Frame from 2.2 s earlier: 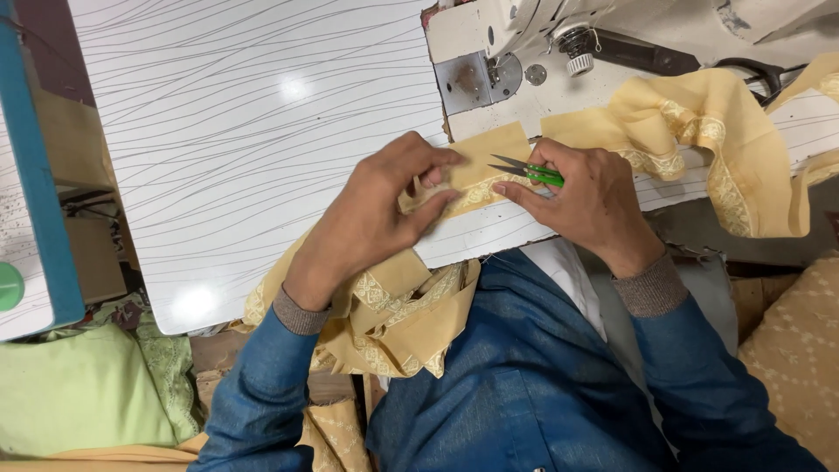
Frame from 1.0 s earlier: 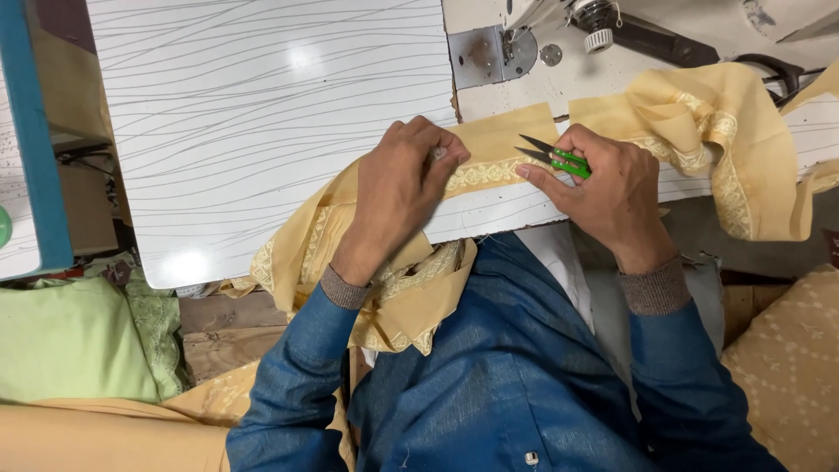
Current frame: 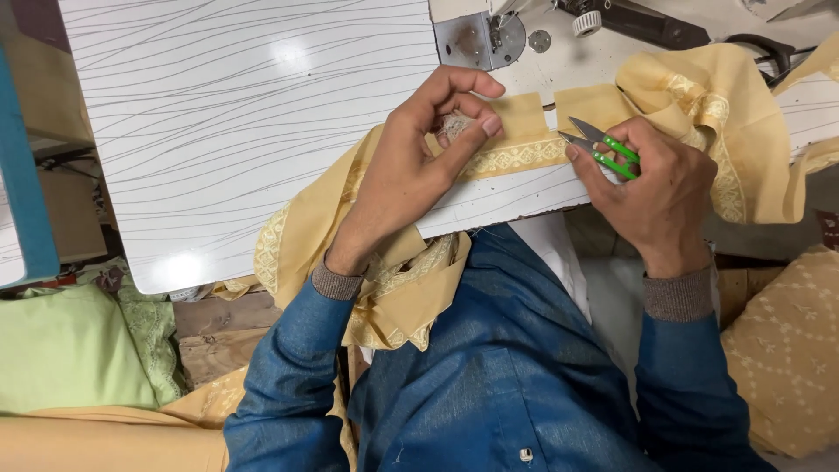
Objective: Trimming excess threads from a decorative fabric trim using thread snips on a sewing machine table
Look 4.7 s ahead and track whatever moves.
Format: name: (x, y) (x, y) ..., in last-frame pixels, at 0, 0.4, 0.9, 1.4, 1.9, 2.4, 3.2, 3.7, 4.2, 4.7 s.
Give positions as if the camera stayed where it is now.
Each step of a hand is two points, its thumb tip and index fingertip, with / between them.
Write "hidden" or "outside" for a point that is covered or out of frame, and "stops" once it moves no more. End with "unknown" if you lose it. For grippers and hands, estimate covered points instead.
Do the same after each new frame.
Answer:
green thread snips: (603, 148) (618, 155) (529, 128) (587, 117) (537, 135) (542, 135) (521, 161) stops
yellow embroidered fabric trim: (518, 139) (518, 139) (491, 137) (485, 139) (484, 137) (482, 139) (467, 144) (474, 136) (481, 131) (482, 127)
left hand: (497, 121)/(500, 92) (504, 112)/(507, 95) (460, 148)/(459, 131) (396, 170)/(390, 129) (459, 162)/(464, 153) (452, 166)/(453, 140) (446, 151)/(452, 139) (454, 167)/(458, 153) stops
right hand: (570, 146)/(614, 157) (589, 143)/(618, 173) (489, 145)/(531, 134) (547, 133)/(588, 121) (507, 139)/(533, 135) (512, 140)/(537, 139) (491, 167)/(518, 159) stops

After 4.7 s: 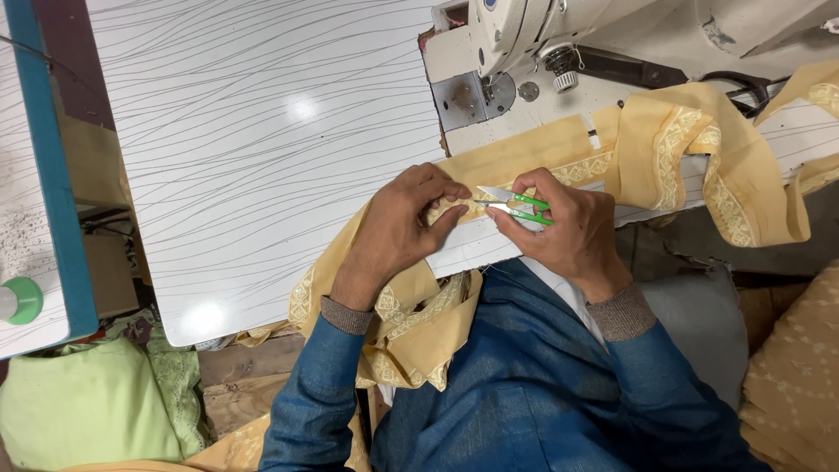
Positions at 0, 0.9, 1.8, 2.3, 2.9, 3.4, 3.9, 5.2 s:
green thread snips: (519, 206) (522, 207) (522, 210) (520, 210) (519, 207) (515, 211) (507, 214) (553, 193)
yellow embroidered fabric trim: (482, 177) (483, 175) (483, 177) (482, 178) (483, 175) (483, 176) (482, 176) (508, 170)
left hand: (463, 213)/(466, 197) (472, 211)/(464, 199) (470, 208)/(469, 199) (470, 208)/(470, 204) (469, 201)/(465, 197) (471, 205)/(467, 200) (463, 200)/(461, 194) (495, 187)/(490, 188)
right hand: (496, 215)/(519, 197) (500, 215)/(521, 205) (498, 210)/(517, 207) (501, 211)/(518, 207) (500, 209)/(517, 205) (496, 209)/(515, 210) (484, 214)/(505, 216) (527, 207)/(551, 181)

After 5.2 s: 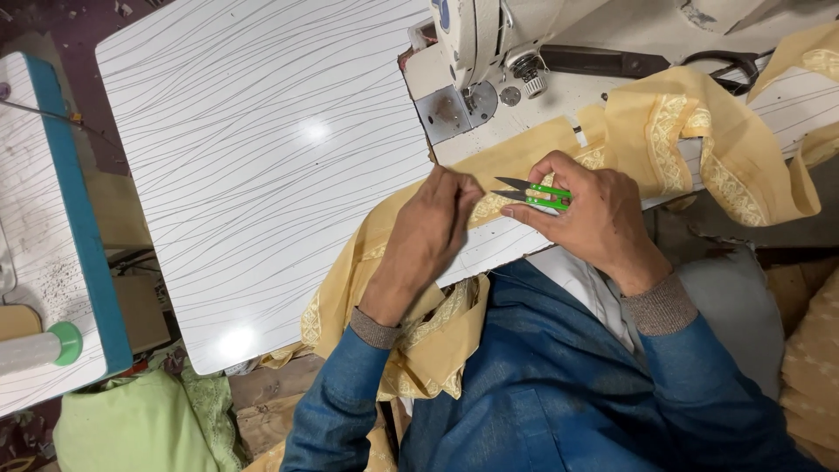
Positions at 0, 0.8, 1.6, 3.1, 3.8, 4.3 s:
green thread snips: (537, 194) (534, 195) (532, 195) (536, 180) (545, 187) (554, 184)
left hand: (479, 195)/(476, 196) (480, 201)/(471, 198) (477, 201)/(477, 194) (454, 180)/(455, 182) (486, 204)/(492, 202) (470, 200)/(468, 199)
right hand: (513, 211)/(534, 183) (507, 213)/(530, 185) (507, 212)/(532, 187) (505, 200)/(527, 178) (519, 203)/(526, 176) (530, 186)/(536, 175)

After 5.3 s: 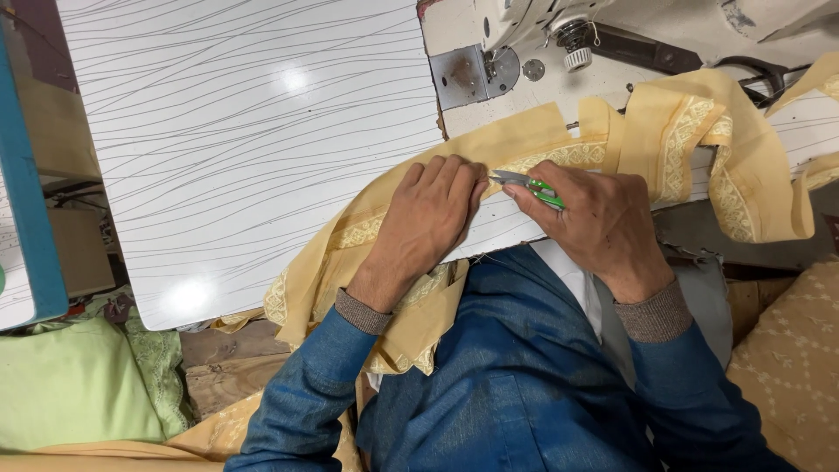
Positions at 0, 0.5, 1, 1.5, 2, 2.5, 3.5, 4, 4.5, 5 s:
green thread snips: (532, 187) (539, 184) (528, 194) (530, 195) (537, 175) (582, 137) (542, 159) (564, 153) stops
yellow embroidered fabric trim: (489, 155) (491, 155) (496, 155) (497, 154) (487, 161) (494, 169) (483, 171) (499, 169) stops
left hand: (484, 181)/(476, 175) (485, 184)/(475, 177) (481, 176)/(479, 172) (484, 177)/(479, 175) (462, 173)/(465, 168) (430, 206)/(431, 179) (466, 159)/(458, 155) (469, 193)/(472, 175) (469, 195)/(471, 182) (473, 182)/(466, 173)
right hand: (511, 192)/(536, 185) (519, 191)/(537, 186) (509, 195)/(527, 199) (507, 193)/(527, 199) (501, 183)/(524, 176) (549, 159)/(576, 138) (521, 174)/(533, 157) (540, 166)/(558, 154) stops

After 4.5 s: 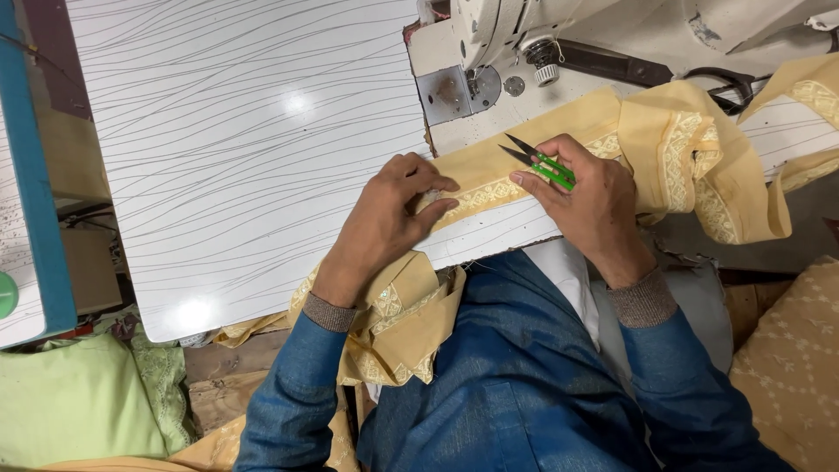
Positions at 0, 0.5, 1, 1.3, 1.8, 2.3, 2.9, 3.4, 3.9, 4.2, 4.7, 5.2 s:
green thread snips: (541, 163) (542, 164) (504, 202) (497, 200) (503, 188) (498, 173) (536, 169) (519, 195) stops
yellow embroidered fabric trim: (484, 176) (478, 177) (469, 176) (466, 173) (456, 184) (447, 192) (490, 163) (485, 163) (479, 160) stops
left hand: (452, 203)/(455, 191) (454, 191)/(448, 183) (448, 184)/(445, 175) (446, 185)/(443, 175) (439, 183)/(438, 176) (423, 180)/(428, 169) (478, 193)/(482, 181) (477, 208)/(474, 177) (477, 208)/(472, 175) (477, 192)/(472, 177) (467, 189)/(463, 184) (468, 191)/(461, 186)
right hand: (520, 174)/(537, 164) (519, 173)/(536, 163) (481, 210)/(505, 206) (473, 201)/(502, 209) (474, 192)/(501, 196) (465, 197)/(499, 178) (514, 174)/(528, 169) (499, 199)/(516, 184) (500, 193)/(515, 179) (500, 190)/(514, 176) (494, 194)/(510, 179) (488, 197)/(511, 178)

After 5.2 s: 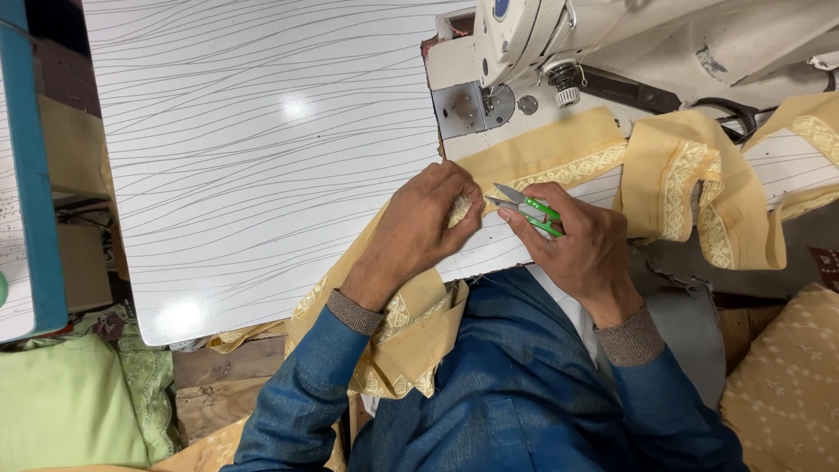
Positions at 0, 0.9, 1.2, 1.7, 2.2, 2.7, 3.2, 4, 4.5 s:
green thread snips: (530, 210) (527, 203) (527, 204) (517, 213) (518, 212) (517, 214) (524, 184) (526, 181) (539, 185)
yellow embroidered fabric trim: (494, 176) (491, 174) (491, 173) (493, 174) (494, 173) (494, 176) (477, 189) (474, 171) (481, 174)
left hand: (483, 207)/(476, 201) (481, 209)/(476, 200) (476, 202)/(471, 196) (471, 200)/(472, 193) (471, 194)/(471, 189) (473, 194)/(473, 191) (449, 187)/(453, 208) (476, 237)/(448, 185) (443, 216)/(449, 178)
right hand: (504, 213)/(527, 195) (507, 202)/(523, 203) (503, 205)/(526, 204) (493, 213)/(518, 220) (494, 214)/(518, 222) (492, 213)/(519, 224) (483, 203)/(524, 184) (496, 194)/(516, 165) (508, 201)/(526, 171)

